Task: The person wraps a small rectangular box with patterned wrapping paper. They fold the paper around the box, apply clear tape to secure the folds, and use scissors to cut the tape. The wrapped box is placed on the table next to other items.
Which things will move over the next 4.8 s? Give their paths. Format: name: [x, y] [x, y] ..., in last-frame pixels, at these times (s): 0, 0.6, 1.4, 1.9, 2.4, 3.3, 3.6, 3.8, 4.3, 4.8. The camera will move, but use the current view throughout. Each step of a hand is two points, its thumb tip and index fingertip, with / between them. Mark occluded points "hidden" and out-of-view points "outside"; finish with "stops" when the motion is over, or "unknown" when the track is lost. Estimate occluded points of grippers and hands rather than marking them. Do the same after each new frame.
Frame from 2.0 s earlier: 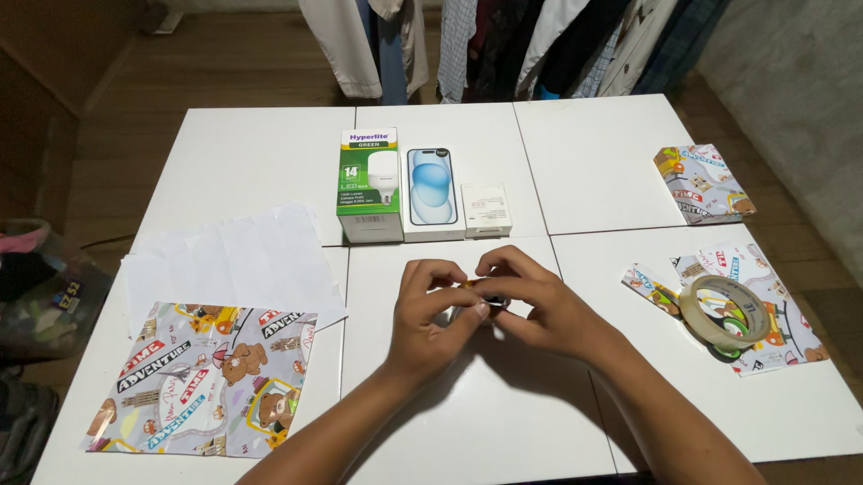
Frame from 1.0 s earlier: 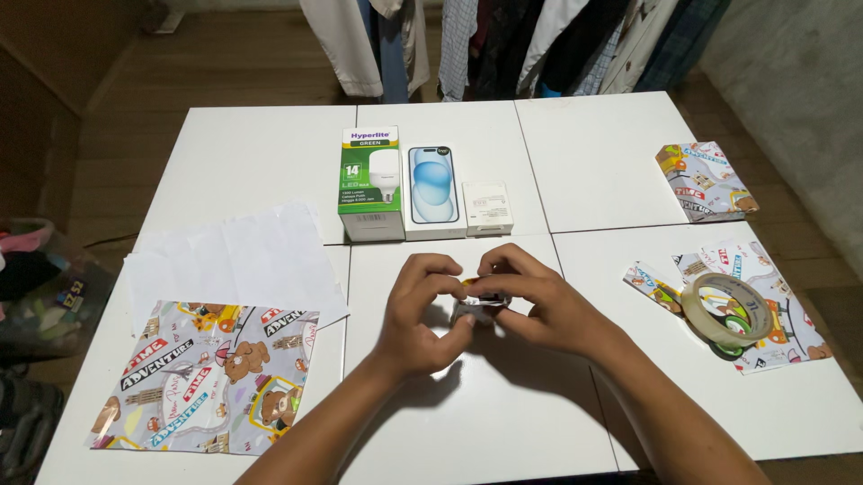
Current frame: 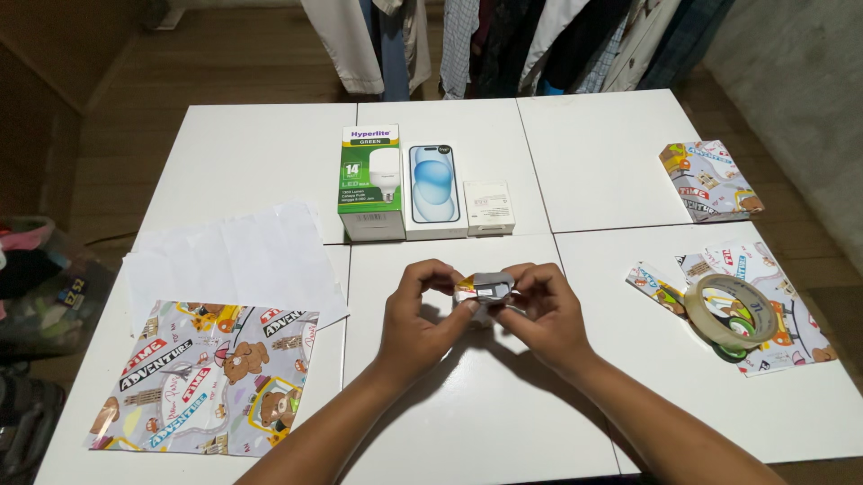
left hand: [472, 304]/[451, 273] [467, 312]/[467, 296] [496, 316]/[493, 306] [493, 316]/[500, 299] [493, 327]/[495, 279] [473, 325]/[484, 303] [470, 326]/[482, 305] [474, 326]/[483, 303] [485, 293]/[474, 256] [489, 286]/[490, 223]
right hand: [502, 312]/[521, 287] [501, 311]/[517, 286] [497, 318]/[501, 300] [492, 322]/[498, 300] [491, 325]/[498, 300] [497, 325]/[488, 304] [497, 323]/[490, 298] stops

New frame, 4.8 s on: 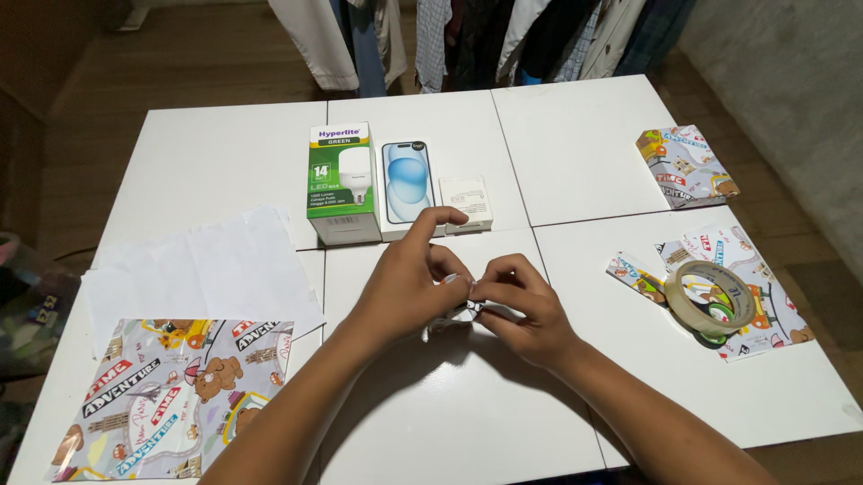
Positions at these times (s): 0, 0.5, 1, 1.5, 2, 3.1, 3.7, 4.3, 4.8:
left hand: [464, 286]/[463, 222] [466, 284]/[477, 215] [466, 279]/[467, 204] [475, 337]/[471, 299] [480, 309]/[478, 303] [433, 328]/[426, 316] [435, 330]/[435, 304] [441, 313]/[438, 305] [444, 310]/[441, 304]
right hand: [479, 318]/[471, 297] [475, 322]/[472, 300] [475, 320]/[469, 297] [478, 315]/[472, 290] [482, 313]/[470, 291] [482, 311]/[471, 290] [482, 314]/[470, 291] [479, 308]/[469, 293] [479, 299]/[485, 274]

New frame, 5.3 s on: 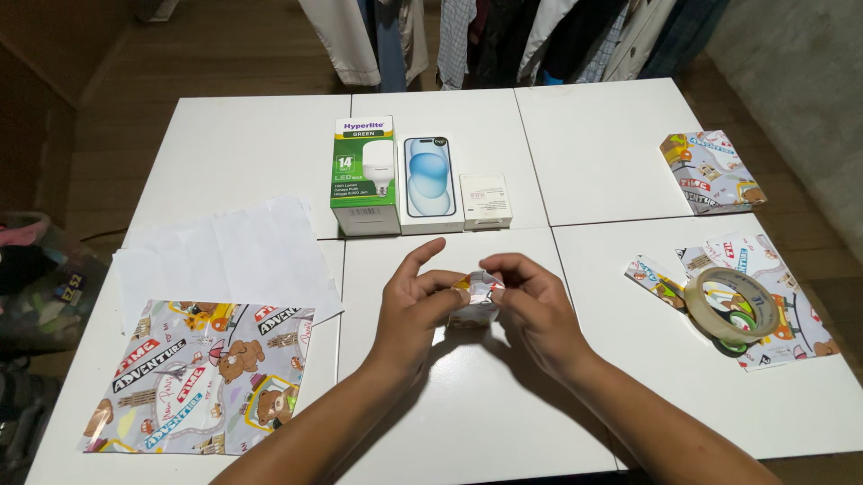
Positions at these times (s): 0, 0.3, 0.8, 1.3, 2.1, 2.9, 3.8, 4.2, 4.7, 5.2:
left hand: [462, 295]/[442, 244] [470, 292]/[445, 241] [471, 291]/[457, 245] [470, 283]/[468, 257] [467, 311]/[483, 295] [456, 309]/[469, 291] [473, 300]/[463, 259] [478, 309]/[458, 262] [478, 307]/[474, 281] [477, 305]/[478, 292]
right hand: [498, 293]/[483, 268] [494, 290]/[488, 289] [494, 292]/[488, 295] [492, 293]/[492, 273] [493, 301]/[490, 279] [500, 297]/[482, 285] [493, 302]/[492, 294] [492, 310]/[509, 280] [508, 288]/[499, 281] [507, 297]/[494, 284]

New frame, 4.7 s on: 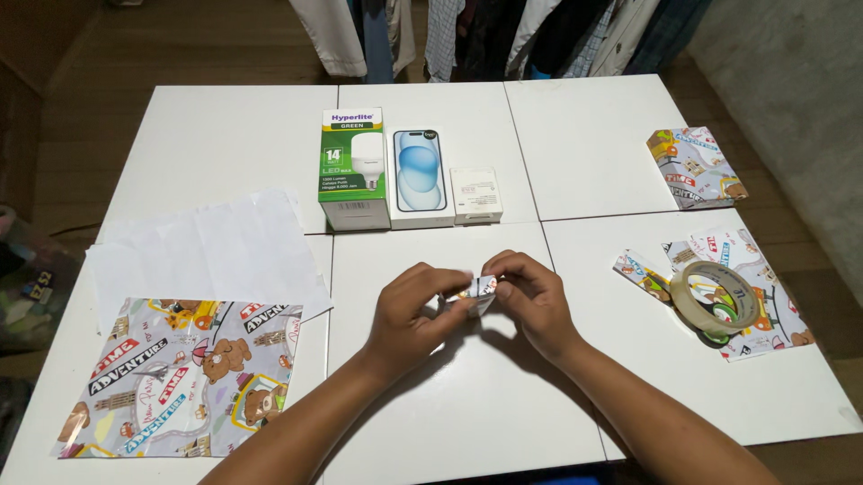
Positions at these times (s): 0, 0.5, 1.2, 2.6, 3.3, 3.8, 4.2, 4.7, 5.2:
small box in patterned wrapping paper: [475, 294] [478, 295] [476, 294] [477, 292] [477, 294] [457, 330] [451, 336] [449, 328] [455, 332]
left hand: [469, 306]/[465, 279] [468, 303]/[469, 291] [469, 302]/[469, 291] [469, 301]/[458, 295] [463, 304]/[463, 290] [449, 283]/[448, 283] [438, 290]/[435, 287] [416, 266]/[422, 260] [437, 288]/[444, 281]
right hand: [498, 286]/[489, 279] [498, 295]/[485, 282] [494, 295]/[484, 285] [509, 304]/[479, 293] [497, 298]/[498, 274] [471, 298]/[469, 277] [463, 305]/[466, 289] [479, 281]/[480, 268] [673, 279]/[675, 271]

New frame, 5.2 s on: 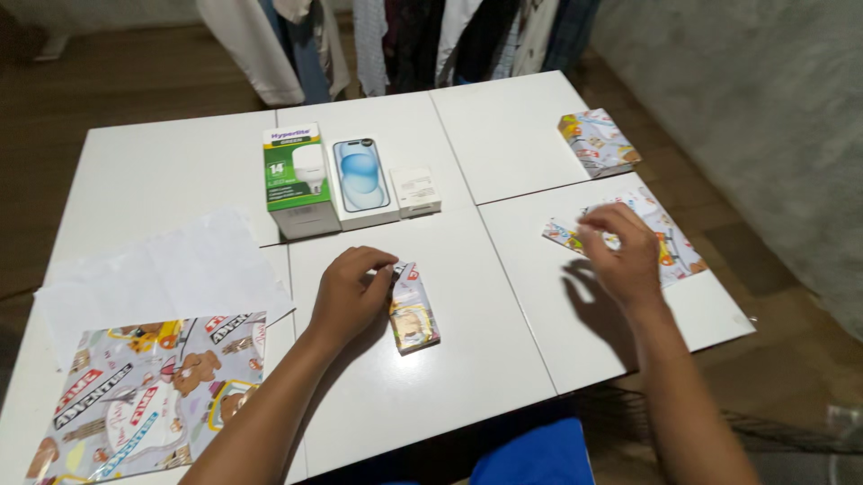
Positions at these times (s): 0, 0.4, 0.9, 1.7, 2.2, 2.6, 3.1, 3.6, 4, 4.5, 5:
small box in patterned wrapping paper: [411, 310] [411, 313] [401, 294] stops
roll of clear tape: [610, 238] [621, 239] [419, 241] [408, 292] [410, 291] [414, 297] [422, 293] [422, 293] [427, 295] [430, 290] [411, 286]
left hand: [387, 269]/[393, 262] [393, 276]/[397, 268] [397, 284]/[353, 217] [427, 309]/[401, 260] [436, 316]/[403, 259] [434, 311]/[401, 251] [446, 322]/[413, 240] [446, 318]/[399, 237] [451, 323]/[410, 249] [455, 324]/[410, 259] [431, 307]/[404, 237]
right hand: [584, 228]/[585, 222] [602, 265]/[614, 248] [441, 272]/[435, 264] [438, 260]/[424, 255] [430, 268]/[428, 274] [435, 265]/[432, 271] [432, 271]/[430, 272] [432, 269]/[429, 265] [425, 275]/[428, 266] [429, 274]/[444, 238] [437, 303]/[429, 276]

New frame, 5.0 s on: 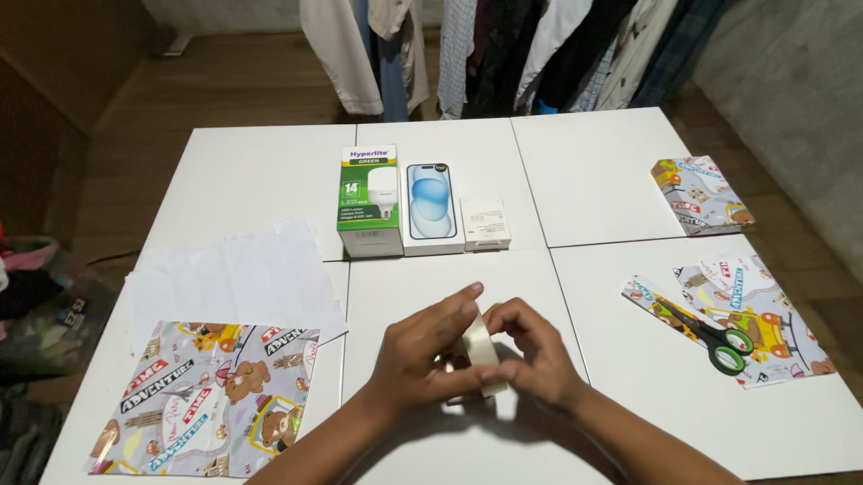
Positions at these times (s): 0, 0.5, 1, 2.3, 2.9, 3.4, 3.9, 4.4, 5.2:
roll of clear tape: [476, 353] [462, 338] [457, 335] [453, 346] [453, 349] [457, 357] [462, 382] [463, 386] [460, 380]
green and black scissors: [711, 338] [711, 338] [711, 338] [711, 338] [710, 343] [718, 336] [548, 365] [524, 359] [569, 342]
left hand: [493, 375]/[475, 295] [475, 358]/[467, 281] [472, 364]/[471, 285] [463, 366]/[464, 287] [465, 371]/[469, 291] [469, 382]/[476, 303] [472, 410]/[488, 332] [471, 415]/[491, 334] [470, 407]/[487, 324]
right hand: [499, 369]/[492, 333] [474, 380]/[469, 349] [470, 379]/[468, 356] [753, 355]/[765, 348] [728, 349]/[738, 336] [729, 351]/[737, 331] [607, 370]/[600, 347] [575, 365]/[578, 347] [613, 348]/[615, 333]

